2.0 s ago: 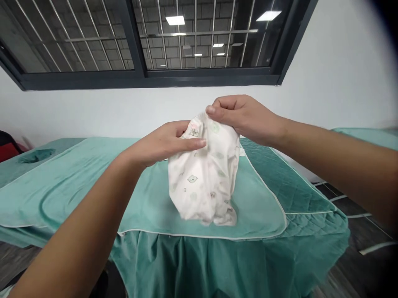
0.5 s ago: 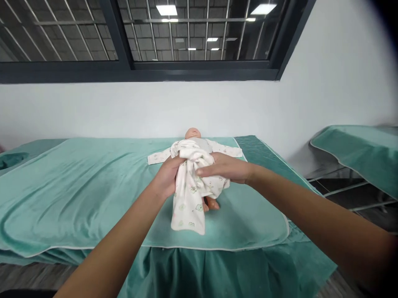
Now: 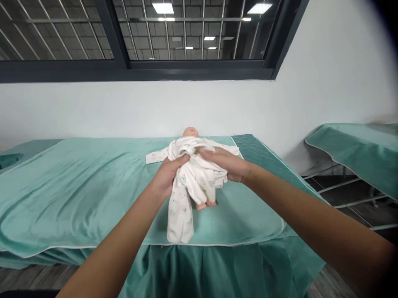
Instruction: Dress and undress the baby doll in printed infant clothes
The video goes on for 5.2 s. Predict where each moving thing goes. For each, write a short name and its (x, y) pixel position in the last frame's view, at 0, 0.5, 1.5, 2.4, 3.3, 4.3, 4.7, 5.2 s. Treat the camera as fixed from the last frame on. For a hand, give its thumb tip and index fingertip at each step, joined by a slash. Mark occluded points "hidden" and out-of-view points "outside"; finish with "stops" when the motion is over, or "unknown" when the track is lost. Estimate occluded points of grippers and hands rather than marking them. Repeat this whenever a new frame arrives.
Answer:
printed white baby pants: (192, 177) (196, 174) (207, 213) (202, 201) (197, 175) (193, 175) (193, 171) (192, 177)
baby doll: (197, 143) (197, 143) (195, 158) (196, 156) (194, 149) stops
left hand: (194, 158)/(199, 151) (189, 158)/(201, 155) (213, 194)/(211, 193) (212, 192)/(214, 184) (196, 161)/(194, 157) (189, 163)/(191, 160) (190, 165)/(190, 159) (190, 160)/(188, 159)
right hand: (199, 154)/(190, 159) (202, 147)/(192, 148) (212, 200)/(207, 196) (221, 184)/(219, 176) (215, 165)/(212, 160) (194, 159)/(197, 162) (198, 153)/(202, 157) (189, 166)/(189, 169)

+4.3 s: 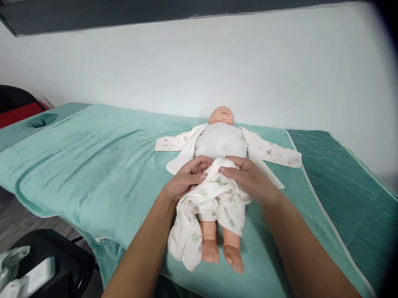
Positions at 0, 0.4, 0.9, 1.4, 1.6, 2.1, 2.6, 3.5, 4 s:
printed white baby pants: (210, 199) (212, 191) (208, 200) (213, 193) (213, 193) (213, 196) (212, 200) (210, 195) (215, 197)
left hand: (208, 177)/(213, 166) (208, 180)/(212, 165) (211, 169)/(207, 161) (209, 175)/(212, 157) (210, 175)/(213, 157) (204, 170)/(210, 165) (201, 166)/(203, 172) (205, 173)/(211, 166) (213, 186)/(219, 177)
right hand: (218, 170)/(222, 173) (228, 162)/(233, 167) (207, 179)/(206, 180) (222, 165)/(216, 163) (226, 167)/(217, 161) (219, 171)/(216, 169) (212, 192)/(204, 182) (214, 202)/(202, 180) (218, 180)/(213, 165)

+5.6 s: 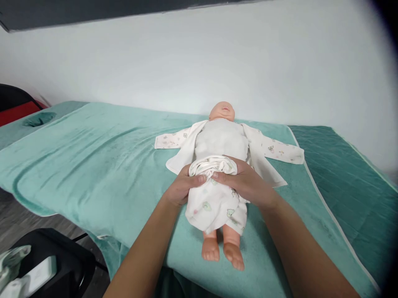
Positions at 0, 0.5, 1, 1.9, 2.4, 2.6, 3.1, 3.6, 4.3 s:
printed white baby pants: (216, 195) (216, 195) (216, 194) (215, 194) (215, 194) (215, 194) (220, 223) (229, 261) (221, 250)
left hand: (208, 177)/(217, 168) (208, 177)/(216, 168) (208, 177)/(215, 168) (208, 176)/(216, 168) (208, 176)/(216, 168) (208, 177)/(216, 168) (206, 210)/(214, 198) (215, 279)/(212, 249) (195, 248)/(200, 248)
right hand: (212, 175)/(204, 161) (211, 175)/(204, 160) (211, 173)/(204, 160) (211, 174)/(203, 161) (211, 175)/(203, 162) (212, 175)/(204, 163) (211, 195)/(216, 189) (221, 214)/(224, 218) (219, 215)/(218, 221)

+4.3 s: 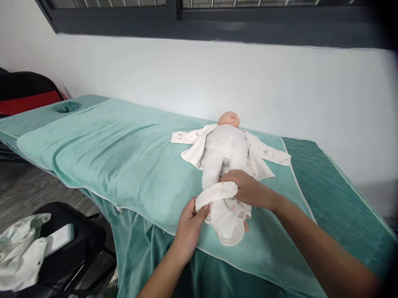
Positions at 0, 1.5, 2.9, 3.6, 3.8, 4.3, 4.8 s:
printed white baby pants: (225, 209) (222, 184) stops
left hand: (208, 203)/(209, 208) (204, 161)/(205, 160) (199, 159)/(203, 165) (200, 160)/(202, 166) (200, 161)/(202, 166) (192, 151)/(187, 151) (175, 152)/(175, 144)
right hand: (225, 187)/(224, 192) (225, 169)/(226, 172) (224, 164)/(229, 173) (224, 165)/(230, 173) (224, 164)/(230, 172) (224, 161)/(230, 169) (223, 160)/(230, 169)

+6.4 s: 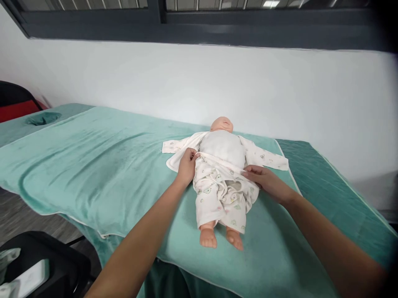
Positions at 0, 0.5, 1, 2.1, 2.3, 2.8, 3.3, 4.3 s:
left hand: (199, 154)/(197, 157) (202, 160)/(201, 161) (203, 160)/(202, 162) (208, 163)/(210, 155) (209, 162)/(211, 156) (201, 155)/(203, 152) (210, 155)/(211, 153) (213, 137)/(208, 142)
right hand: (243, 173)/(247, 179) (240, 154)/(242, 159) (242, 171)/(244, 166) (240, 164)/(243, 160) (241, 165)/(244, 161) (240, 164)/(243, 161) (242, 162)/(244, 159) (235, 140)/(239, 145)

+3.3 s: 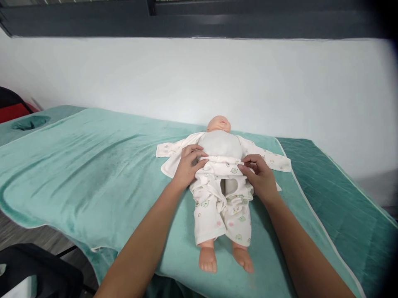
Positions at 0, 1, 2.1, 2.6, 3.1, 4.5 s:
printed white baby pants: (222, 199) (223, 190) stops
left hand: (207, 160)/(208, 157) (210, 139)/(204, 144) (197, 150)/(197, 149) (201, 153)/(200, 155) (202, 154)/(202, 154) (202, 161)/(206, 156)
right hand: (241, 166)/(244, 163) (234, 141)/(239, 147) (241, 162)/(242, 159) (239, 163)/(237, 162) (235, 160)/(231, 151) (232, 158)/(229, 152)

